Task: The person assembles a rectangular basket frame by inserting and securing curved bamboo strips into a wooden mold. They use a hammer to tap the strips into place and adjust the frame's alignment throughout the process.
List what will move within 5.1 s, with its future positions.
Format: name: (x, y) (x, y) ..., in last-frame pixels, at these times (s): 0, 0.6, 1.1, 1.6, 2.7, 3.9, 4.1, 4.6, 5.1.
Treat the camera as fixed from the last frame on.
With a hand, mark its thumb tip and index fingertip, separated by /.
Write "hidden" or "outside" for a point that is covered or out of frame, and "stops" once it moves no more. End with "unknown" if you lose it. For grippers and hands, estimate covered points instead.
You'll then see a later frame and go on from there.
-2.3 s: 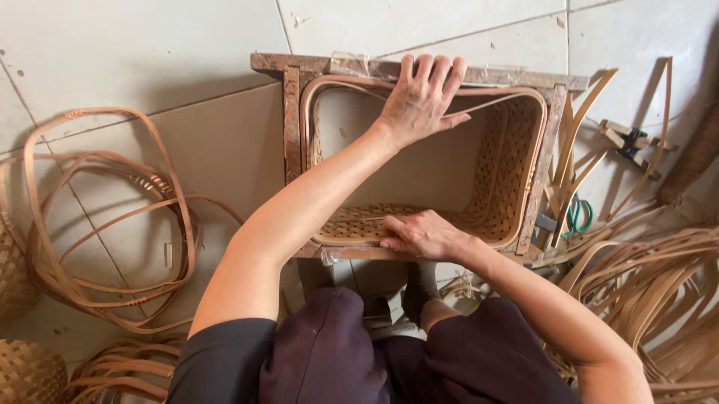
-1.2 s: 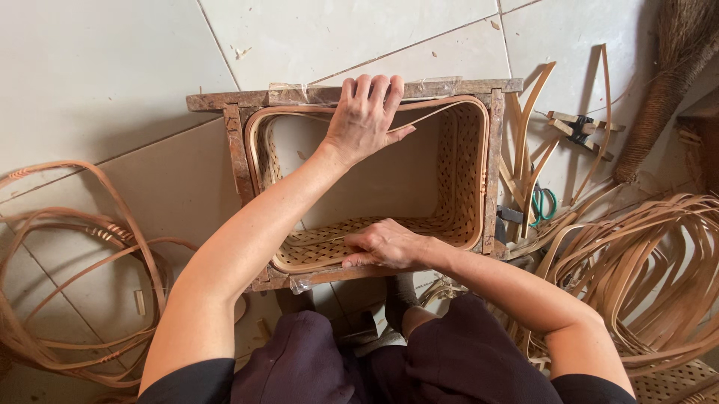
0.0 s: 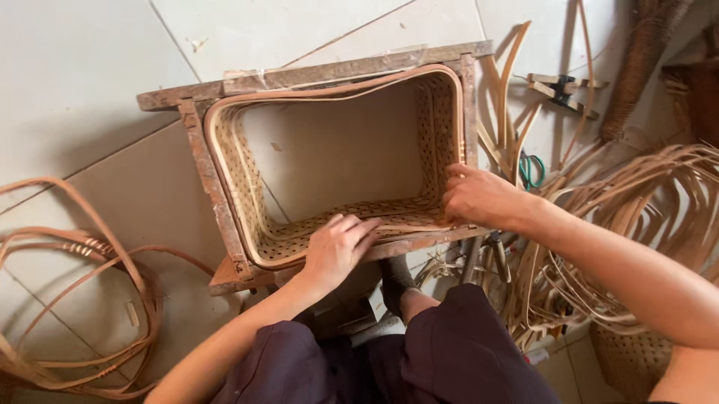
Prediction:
wooden mold with woven basket: (335, 166) (347, 171) (352, 158) (342, 155) (283, 96) (305, 157) (306, 152) (317, 167) (299, 186)
pale curved bamboo strip: hidden hidden hidden hidden (517, 166) (543, 201) (579, 227) (658, 49) (392, 247)
left hand: (374, 234)/(374, 223) (382, 245)/(376, 223) (369, 233)/(378, 212) (378, 238)/(375, 216) (249, 214)/(278, 165) (376, 276)/(359, 255) (385, 261)/(384, 227) (413, 270)/(392, 223) (408, 244)/(409, 230)
right hand: (456, 220)/(450, 219) (461, 226)/(460, 218) (232, 191)/(248, 179) (236, 185)/(251, 179) (512, 204)/(518, 200) (569, 250)/(576, 246) (630, 260)/(638, 258) (687, 91)/(643, 75) (319, 113)/(327, 100)

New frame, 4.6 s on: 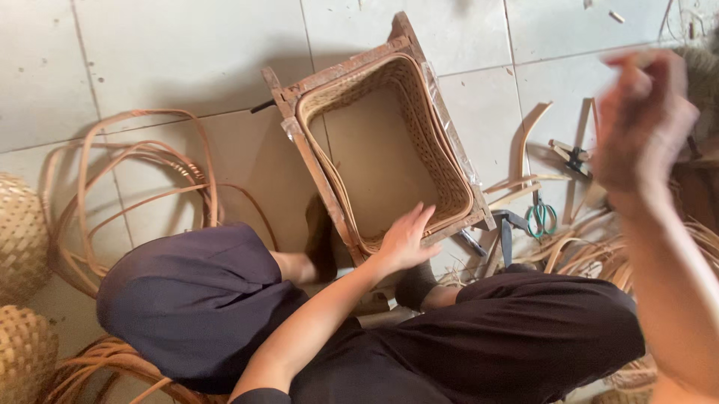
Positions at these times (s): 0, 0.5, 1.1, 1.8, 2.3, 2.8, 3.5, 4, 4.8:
pale curved bamboo strip: (635, 62) (448, 178) (427, 159) (423, 157) (405, 143) (409, 129) stops
long tan bamboo strip: (598, 159) (598, 159) (598, 159) (598, 159) (594, 159) (681, 133) (413, 153) (406, 151) (397, 148)
left hand: (440, 248)/(431, 205) (449, 204)/(453, 192) (440, 184)/(440, 179) (432, 185)/(430, 180) (413, 238)/(406, 236) (418, 220)/(417, 205) (413, 216)/(417, 205) (413, 205)/(413, 200) (410, 200)/(407, 196)
right hand: (650, 83)/(628, 80) (440, 56)/(440, 59) (381, 97)/(389, 85) (372, 107)/(378, 81) (577, 194)/(596, 194) outside (385, 74)/(391, 78) (377, 100)/(382, 84) (366, 119)/(365, 103)

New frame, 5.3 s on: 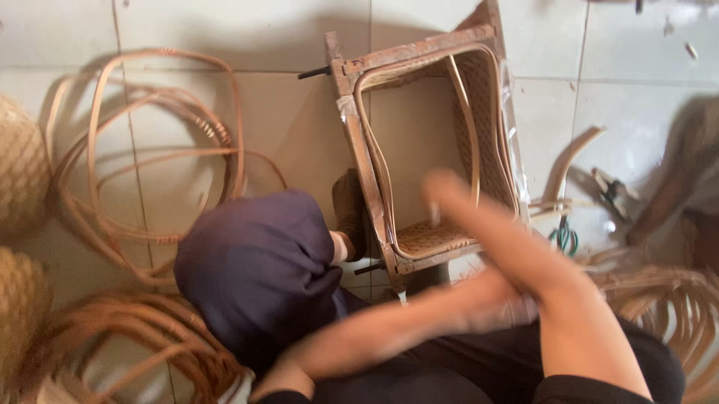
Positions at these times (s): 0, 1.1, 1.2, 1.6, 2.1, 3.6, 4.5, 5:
long tan bamboo strip: (435, 211) (520, 191) (509, 189) (524, 202) (534, 99) (501, 87) stops
claw hammer: (526, 257) (526, 257) (526, 257) (526, 257) (508, 270) (523, 192) (525, 187) (514, 188)
left hand: (517, 287)/(525, 282) (450, 215)/(456, 198) (443, 209)/(448, 192) (482, 207)/(489, 190) (538, 139)/(528, 133) (491, 123)/(487, 111) stops
right hand: (427, 161)/(428, 149) (621, 136)/(616, 106) (618, 152)/(611, 123) (624, 173)/(609, 168) (519, 249)/(530, 248) (513, 198)/(524, 195) (514, 195)/(524, 190) (504, 199)/(513, 196)

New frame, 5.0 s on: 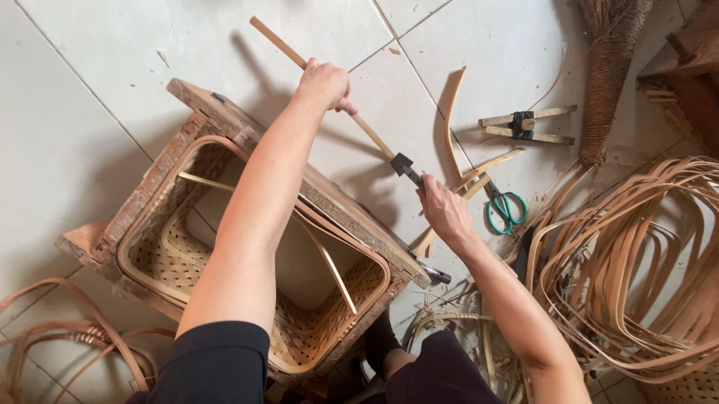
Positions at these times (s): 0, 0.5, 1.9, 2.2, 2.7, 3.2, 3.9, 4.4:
long tan bamboo strip: (326, 88) (322, 85) (321, 90) (349, 64) (350, 80) (371, 84) (358, 86) (344, 91)
claw hammer: (416, 178) (421, 174) (412, 179) (449, 182) (423, 176) (425, 176) (425, 173) (425, 169)
left hand: (354, 115)/(337, 107) (353, 118)/(336, 110) (351, 115)/(335, 107) (352, 37)/(347, 33) (352, 60)/(347, 57) (368, 43)/(374, 50) (333, 44)/(351, 62) (310, 49)/(332, 62)
right hand: (416, 191)/(424, 182) (421, 180)/(432, 175) (417, 191)/(426, 181) (439, 190)/(445, 183) (419, 189)/(427, 178) (420, 187)/(430, 176) (420, 185)/(429, 174) (424, 177)/(434, 167)

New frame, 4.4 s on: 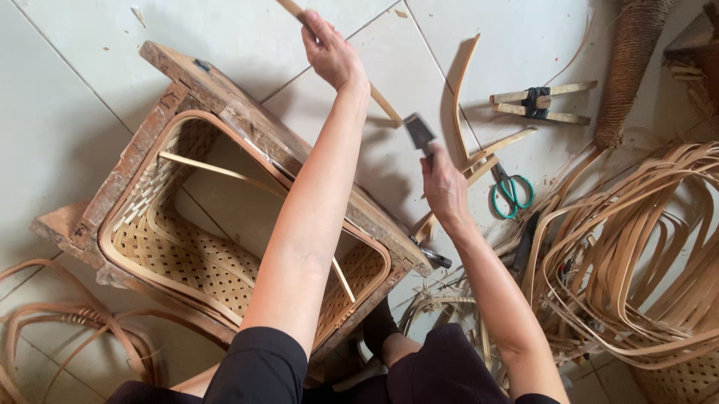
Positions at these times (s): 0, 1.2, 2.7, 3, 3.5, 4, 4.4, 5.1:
long tan bamboo strip: (343, 62) (327, 63) (142, 337) (170, 300) (191, 296) (228, 233) (223, 237) (216, 243)
claw hammer: (428, 149) (420, 153) (457, 126) stops
left hand: (305, 12)/(329, 27) (288, 22)/(316, 39) (314, 274)/(314, 262) (322, 269)/(322, 259) (323, 275)/(323, 269) (317, 252)/(318, 250) (314, 255)/(314, 255) (314, 256)/(313, 256)
right hand: (427, 158)/(438, 147) (424, 164)/(432, 148) (65, 228)/(116, 200) (105, 181)/(156, 172) (151, 179)/(181, 170) (233, 146)/(224, 131) (235, 155)/(224, 140) (232, 165)/(221, 150)

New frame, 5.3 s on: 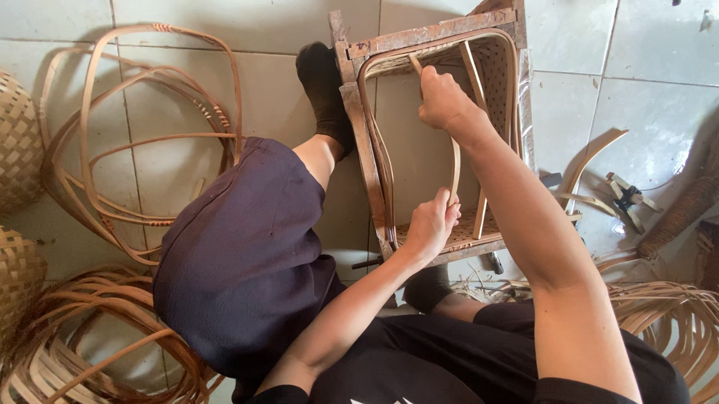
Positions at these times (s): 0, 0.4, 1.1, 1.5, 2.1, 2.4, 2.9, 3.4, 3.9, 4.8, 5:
wooden mold with woven basket: (440, 140) (440, 140) (444, 154) (438, 144) (467, 95) (449, 125) (440, 130) (424, 150) (428, 152) (445, 150) (448, 147)
long tan bamboo strip: (455, 144) (458, 144) (512, 131) stops
short bamboo strip: hidden hidden (556, 227) (556, 227) (556, 227) (556, 227) (556, 227) (537, 232) (640, 217) (458, 230) (453, 233)
left hand: (458, 204)/(454, 203) (460, 203)/(456, 202) (497, 73)/(494, 59) (337, 152)/(384, 127) (390, 166)/(403, 134) (408, 205)/(414, 180) (435, 218)/(435, 197) (416, 245)/(435, 215) (416, 245)/(433, 219) (425, 228)/(446, 219) (426, 232)/(456, 226)
right hand: (430, 103)/(431, 88) (433, 102)/(435, 86) (374, 245)/(398, 207) (373, 250)/(392, 211) (463, 225)/(464, 194) (500, 224)/(496, 222) (490, 232)/(490, 226) (552, 226)/(551, 237) (647, 213)/(641, 211) (464, 237)/(461, 232) (466, 240)/(465, 232)

